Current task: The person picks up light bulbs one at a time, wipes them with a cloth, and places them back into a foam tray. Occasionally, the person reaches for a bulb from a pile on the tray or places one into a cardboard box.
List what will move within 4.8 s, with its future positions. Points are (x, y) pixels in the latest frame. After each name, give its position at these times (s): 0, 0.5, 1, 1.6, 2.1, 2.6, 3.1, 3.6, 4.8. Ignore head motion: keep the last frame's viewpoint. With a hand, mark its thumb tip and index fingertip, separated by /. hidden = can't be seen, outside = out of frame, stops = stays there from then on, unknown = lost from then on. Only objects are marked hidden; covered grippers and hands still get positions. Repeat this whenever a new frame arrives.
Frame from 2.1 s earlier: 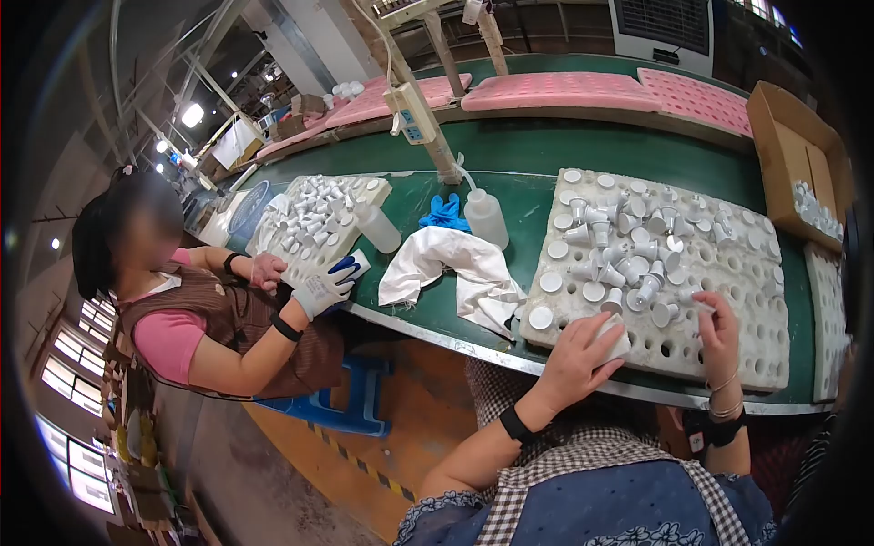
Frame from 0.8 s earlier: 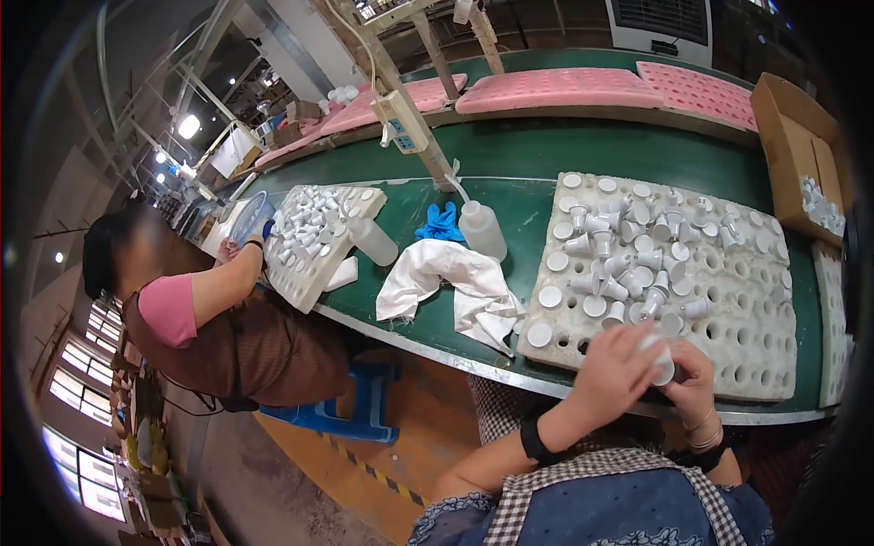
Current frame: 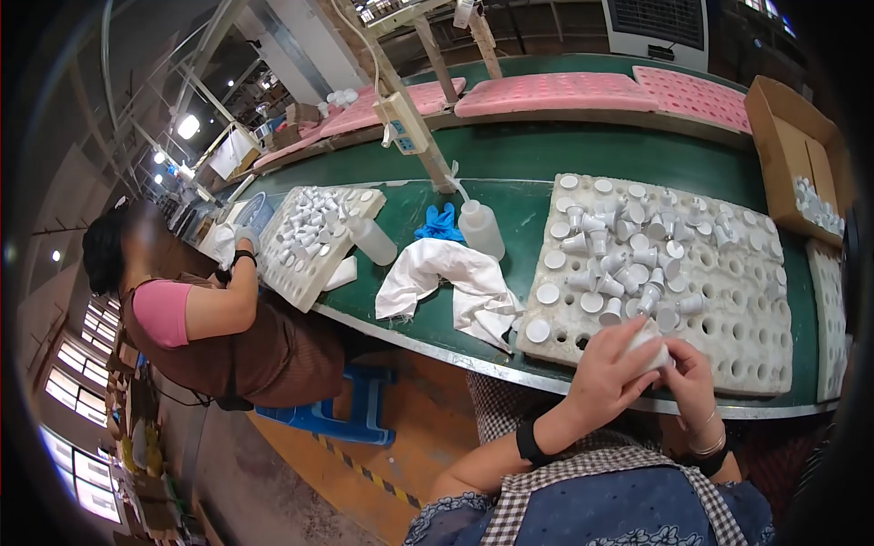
white sponge pad: (646, 348) (643, 370) (644, 359) (626, 366) (629, 339) (624, 358) (627, 339) (624, 358) (634, 347)
small white light bulb: (665, 358) (665, 374) (665, 369) (654, 371) (655, 365) (649, 365) (656, 367) (652, 365) (644, 366)
left hand: (651, 374)/(659, 340) (646, 383)/(648, 352) (650, 384)/(657, 346) (641, 379)/(640, 351) (640, 365)/(644, 331) (638, 367)/(635, 342) (635, 360)/(633, 326) (637, 367)/(635, 336) (644, 369)/(650, 350)
right hand: (658, 368)/(654, 354) (652, 391)/(667, 333) (655, 383)/(653, 347) (660, 372)/(660, 333) (671, 353)/(647, 335) (646, 378)/(645, 336) (671, 355)/(647, 337) (644, 382)/(650, 335) (656, 350)/(629, 341)

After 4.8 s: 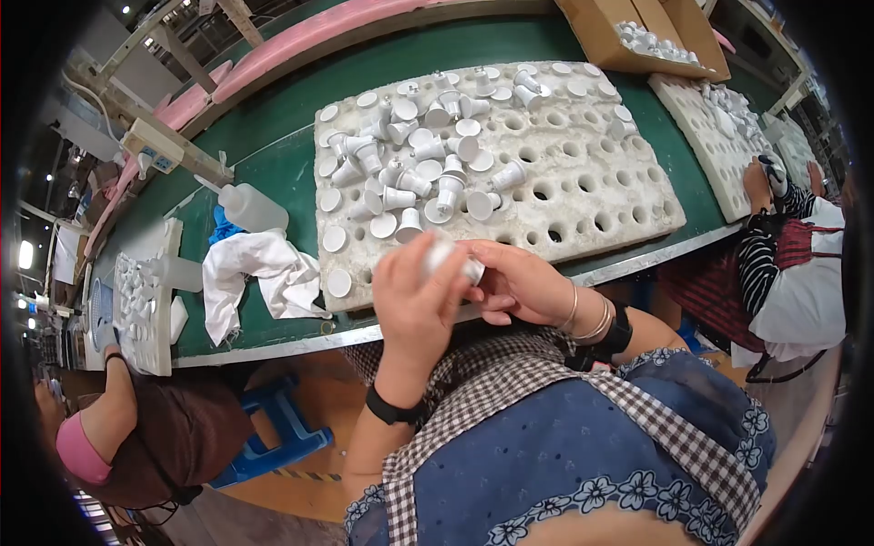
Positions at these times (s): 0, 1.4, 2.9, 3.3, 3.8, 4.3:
white sponge pad: (438, 258) (281, 292) (270, 285) (291, 327) (404, 286) (392, 292)
white cloth rag: (259, 273) (274, 264) (287, 243) (282, 254) (279, 263) (279, 263)
small white light bulb: (470, 270) (397, 278) (597, 108) (638, 23) hidden hidden
small white light bulb: (526, 82) (526, 82) (526, 82) (526, 82) (532, 84) (539, 69)
left hand: (464, 277)/(461, 253) (293, 297)/(280, 278) (283, 280)/(256, 261) (306, 317)/(275, 287) (415, 287)/(402, 261) (404, 300)/(394, 265)
right hand: (475, 248)/(440, 250) (405, 290)/(383, 258) (604, 105)/(590, 104) (648, 12)/(646, 14) (541, 96)/(543, 83) (539, 76)/(542, 56)

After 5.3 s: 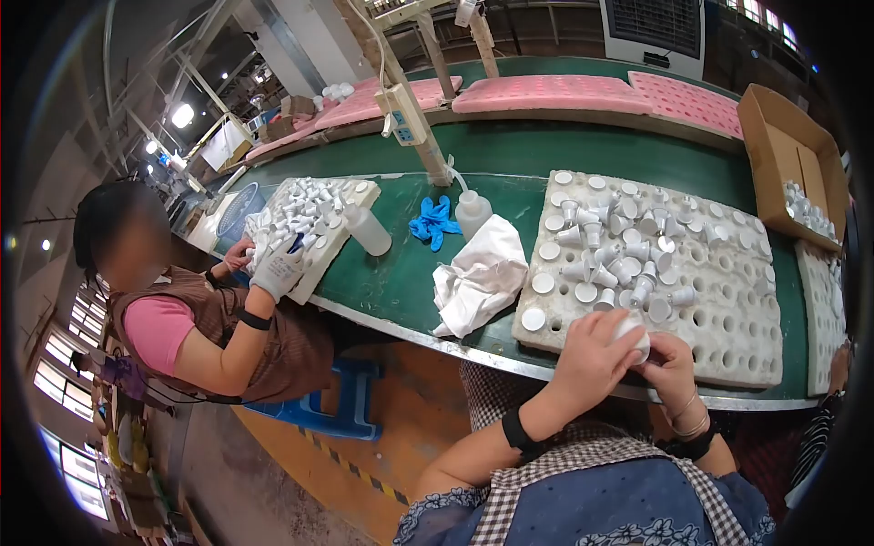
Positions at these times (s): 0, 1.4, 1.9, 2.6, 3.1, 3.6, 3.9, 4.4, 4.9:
white sponge pad: (630, 332) (620, 330) (590, 334) (612, 337) (596, 341) (615, 337) (621, 348) (480, 285) (553, 338)
white cloth rag: (481, 277) (481, 277) (481, 277) (481, 277) (481, 277) (481, 277) (481, 277) (492, 258) (527, 299)
small white light bulb: (642, 348) (641, 347) (647, 332) (627, 350) (620, 354) (624, 353) (635, 356) (633, 344) (721, 286)
left hand: (633, 356)/(641, 327) (627, 355)/(634, 329) (598, 339)/(592, 313) (618, 357)/(627, 335) (617, 349)/(614, 327) (622, 352)/(628, 333) (623, 361)/(632, 342) (494, 296)/(465, 259) (575, 342)/(566, 315)
right hand: (634, 367)/(632, 347) (634, 362)/(634, 336) (648, 333)/(637, 319) (627, 359)/(618, 333) (638, 341)/(604, 339) (641, 343)/(618, 333) (643, 339)/(624, 349) (647, 335)/(617, 331) (580, 327)/(563, 342)

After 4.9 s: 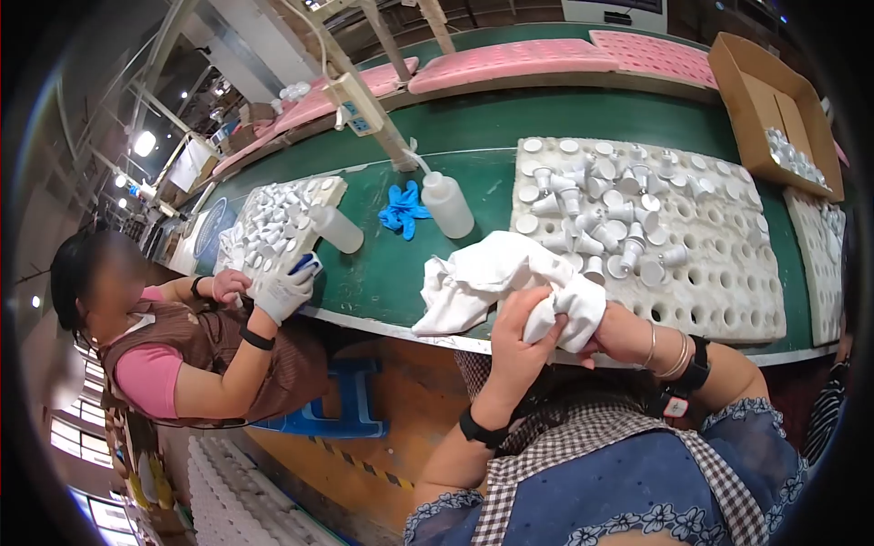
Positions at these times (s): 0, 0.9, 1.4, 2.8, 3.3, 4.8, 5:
white sponge pad: (539, 319) (390, 293) (513, 315) (615, 308) (615, 306) (599, 296) (602, 298)
white cloth rag: (508, 278) (442, 266) stops
small white light bulb: (715, 243) (787, 155) hidden hidden hidden hidden hidden
small white light bulb: (694, 184) (694, 184) (698, 182) (631, 307) (632, 315) (615, 313) (635, 310)
left hand: (563, 320)/(550, 293) (404, 278)/(373, 260) (536, 320)/(513, 280) (620, 330)/(617, 288) (623, 332)/(627, 301) (609, 317)/(611, 290) (614, 319)/(615, 289)
right hand: (567, 304)/(551, 321) (795, 136)/(788, 131) (695, 193)/(705, 181) (622, 320)/(615, 290) (618, 323)/(613, 299) (619, 326)/(614, 297) (624, 326)/(621, 299)

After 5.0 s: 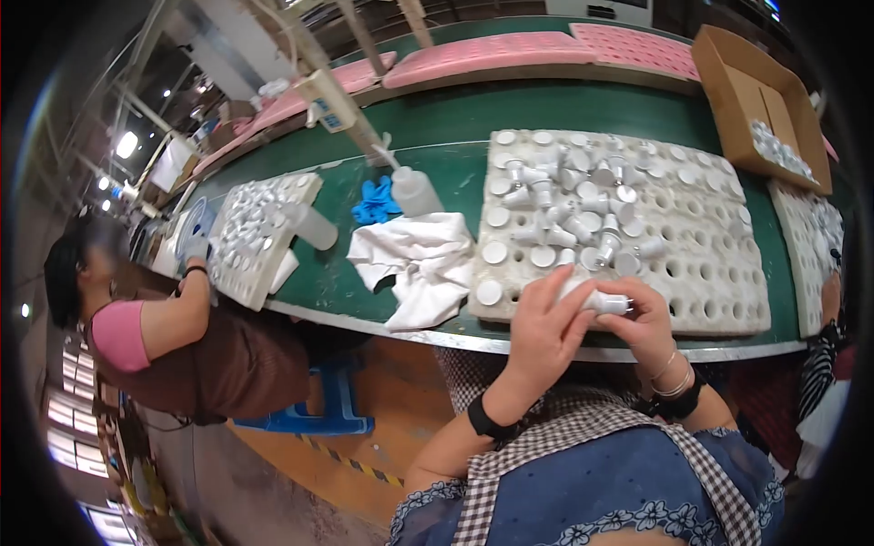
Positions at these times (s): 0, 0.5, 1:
left hand: (588, 312)/(588, 282) (567, 305)/(564, 283) (585, 305)/(591, 284)
right hand: (599, 319)/(595, 291) (596, 308)/(595, 267) (603, 310)/(607, 257)

